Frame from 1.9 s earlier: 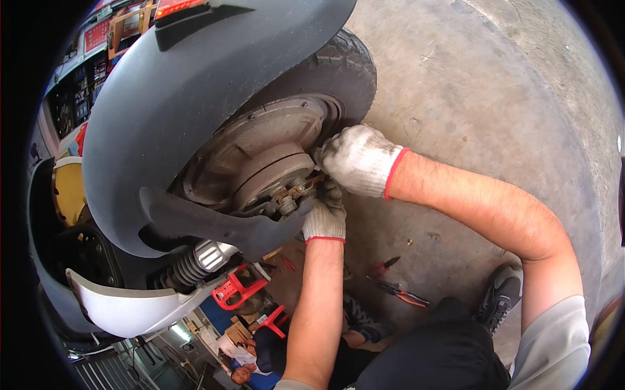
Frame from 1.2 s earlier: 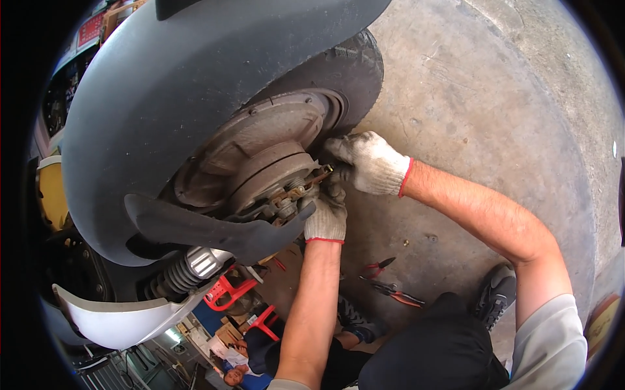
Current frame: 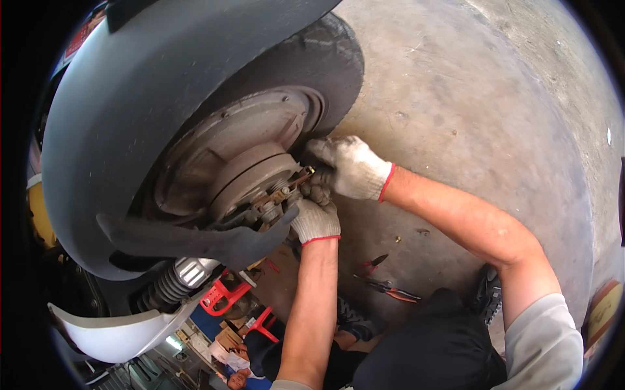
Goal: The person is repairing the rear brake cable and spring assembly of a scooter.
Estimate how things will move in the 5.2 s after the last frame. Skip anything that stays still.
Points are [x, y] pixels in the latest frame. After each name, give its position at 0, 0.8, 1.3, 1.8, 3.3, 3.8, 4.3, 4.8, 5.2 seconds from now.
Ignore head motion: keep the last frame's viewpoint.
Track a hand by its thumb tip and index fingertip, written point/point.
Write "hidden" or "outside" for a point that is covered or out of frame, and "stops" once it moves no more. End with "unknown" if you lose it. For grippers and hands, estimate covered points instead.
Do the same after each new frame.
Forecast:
brake cable with coil spring: hidden [282, 176] [287, 178] [285, 176] [298, 194] hidden hidden hidden hidden
rusty brake lever arm: [301, 178] [292, 171] [298, 170] [295, 166] [292, 175] [288, 181] [281, 187] [287, 185] [288, 186]
left hand: [294, 179]/[302, 179] [254, 213]/[258, 207] [255, 210]/[263, 196] [255, 201]/[264, 182] [264, 207]/[269, 192] [281, 205]/[288, 188] [282, 183]/[295, 173] [280, 187]/[292, 178] [276, 193]/[288, 179]
right hand: [318, 172]/[311, 148] [314, 171]/[307, 148] [313, 175]/[311, 150] [312, 171]/[310, 147] [309, 162]/[300, 166] [305, 168]/[292, 172] [301, 173]/[295, 173] [321, 177]/[323, 153] [321, 177]/[313, 157]

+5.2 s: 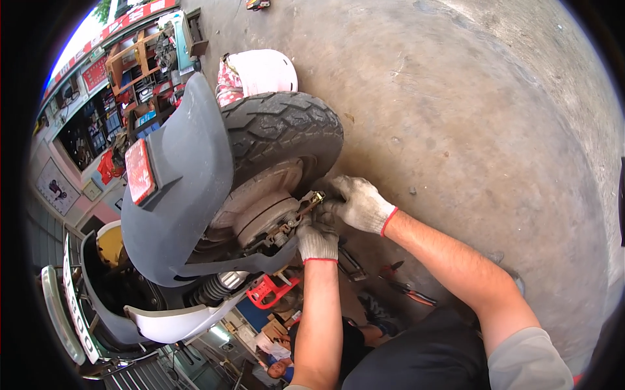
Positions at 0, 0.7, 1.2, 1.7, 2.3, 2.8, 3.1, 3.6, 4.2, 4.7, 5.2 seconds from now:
rusty brake lever arm: [310, 205] [320, 192] [318, 193] [312, 204] [312, 204] [312, 204] [312, 204] [312, 204] [312, 204] [313, 202] [318, 202]
left hand: [300, 211]/[309, 199] [307, 201]/[309, 190] [312, 190]/[311, 181] [313, 195]/[308, 189] [314, 195]/[311, 189] [318, 199]/[318, 193] [319, 197]/[323, 190] [316, 192]/[314, 188] [316, 194]/[318, 192] [314, 195]/[320, 193] [314, 200]/[320, 195]
right hand: [327, 204]/[321, 185] [335, 194]/[327, 176] [331, 189]/[327, 174] [338, 192]/[335, 172] [330, 202]/[337, 191] [346, 202]/[347, 191] [341, 200]/[347, 190] [332, 203]/[341, 192] [345, 199]/[350, 188] [330, 187]/[324, 173] [326, 192]/[321, 181]

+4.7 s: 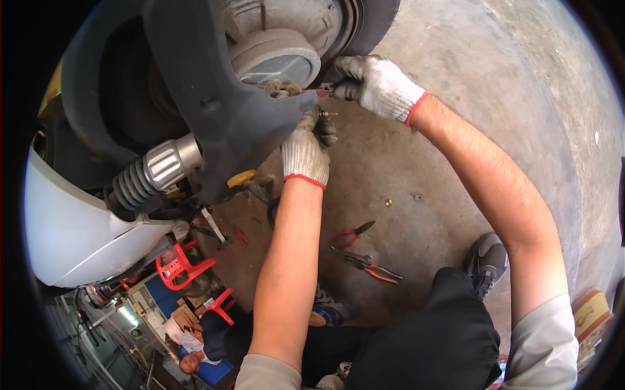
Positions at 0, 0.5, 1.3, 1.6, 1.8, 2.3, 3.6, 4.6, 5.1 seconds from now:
brake cable with coil spring: [327, 114] [327, 118] hidden hidden hidden hidden [309, 122] [318, 106] [322, 96]
rusty brake lever arm: [323, 92] [321, 100] [321, 90] [321, 91] [322, 91] [321, 92] [313, 101] stops
left hand: [309, 102]/[314, 104] [309, 104]/[314, 105] [308, 96]/[311, 89] [302, 99]/[310, 91] [302, 98]/[312, 88] [304, 99]/[309, 91] [290, 117]/[300, 109] [319, 107]/[317, 107] [320, 100]/[328, 101]
right hand: [340, 89]/[336, 76] [326, 101]/[323, 89] [341, 91]/[339, 77] [342, 91]/[341, 77] [340, 91]/[341, 78] [336, 95]/[337, 80] [326, 105]/[324, 90] [325, 103]/[323, 83] [328, 101]/[325, 89]

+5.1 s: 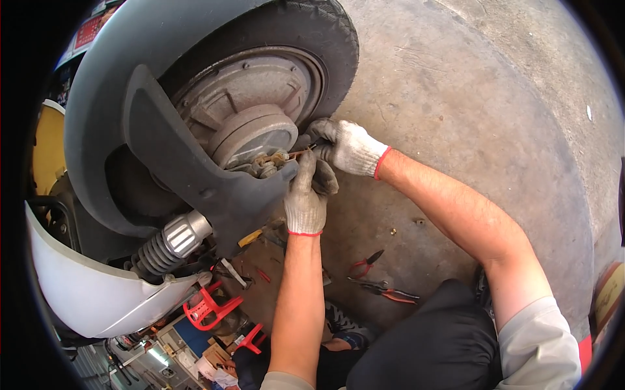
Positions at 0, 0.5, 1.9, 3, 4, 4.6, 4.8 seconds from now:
small brass adjuster nut: [393, 231] [393, 231] [320, 138] stops
left hand: [306, 155]/[315, 153] [311, 154]/[315, 153] [316, 155]/[315, 153] [316, 156]/[315, 154] [315, 155]/[316, 160] [315, 154]/[318, 168] [316, 158]/[320, 169]
right hand: [316, 150]/[312, 139] [317, 153]/[314, 133] [326, 144]/[323, 134] [323, 135]/[321, 137] [328, 144]/[330, 138] [352, 169]/[344, 160] [338, 141]/[331, 125]

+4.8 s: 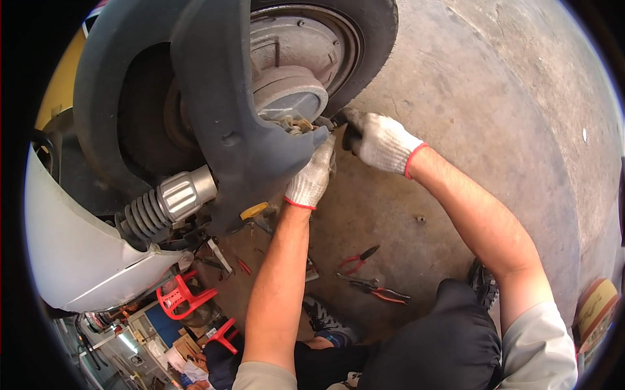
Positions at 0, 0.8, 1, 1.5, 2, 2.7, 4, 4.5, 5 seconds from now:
left hand: [329, 140]/[330, 153] [328, 139]/[328, 146] [330, 141]/[329, 149] [335, 140]/[337, 149] [332, 240]/[334, 222] [142, 335]/[135, 335] unknown
right hand: [355, 126]/[349, 110] [336, 120]/[344, 118] [332, 116]/[340, 119] [335, 120]/[344, 116] [358, 114]/[345, 103] [372, 90]/[376, 96] [335, 114]/[341, 124] [335, 123]/[336, 125] [345, 116]/[341, 118]

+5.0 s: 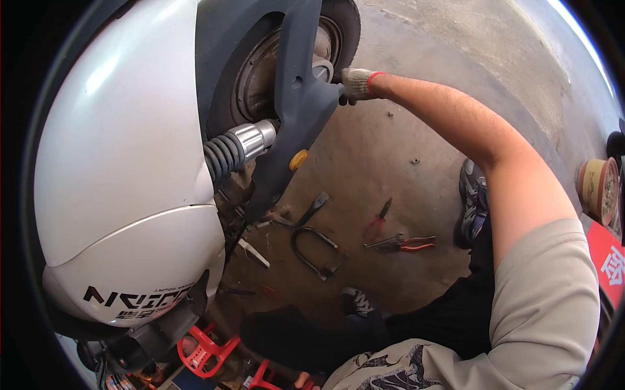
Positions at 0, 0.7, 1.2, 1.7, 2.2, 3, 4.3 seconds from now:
left hand: outside [313, 256]/[308, 250] [308, 129]/[305, 127] [313, 113]/[301, 114] [313, 129]/[310, 125] [337, 158]/[339, 157] [344, 285]/[346, 270]
right hand: [338, 96]/[334, 100] [330, 95]/[334, 97] [335, 103]/[329, 90] [333, 107]/[324, 97] [334, 111]/[323, 103] [337, 104]/[336, 109] [413, 126]/[417, 127]

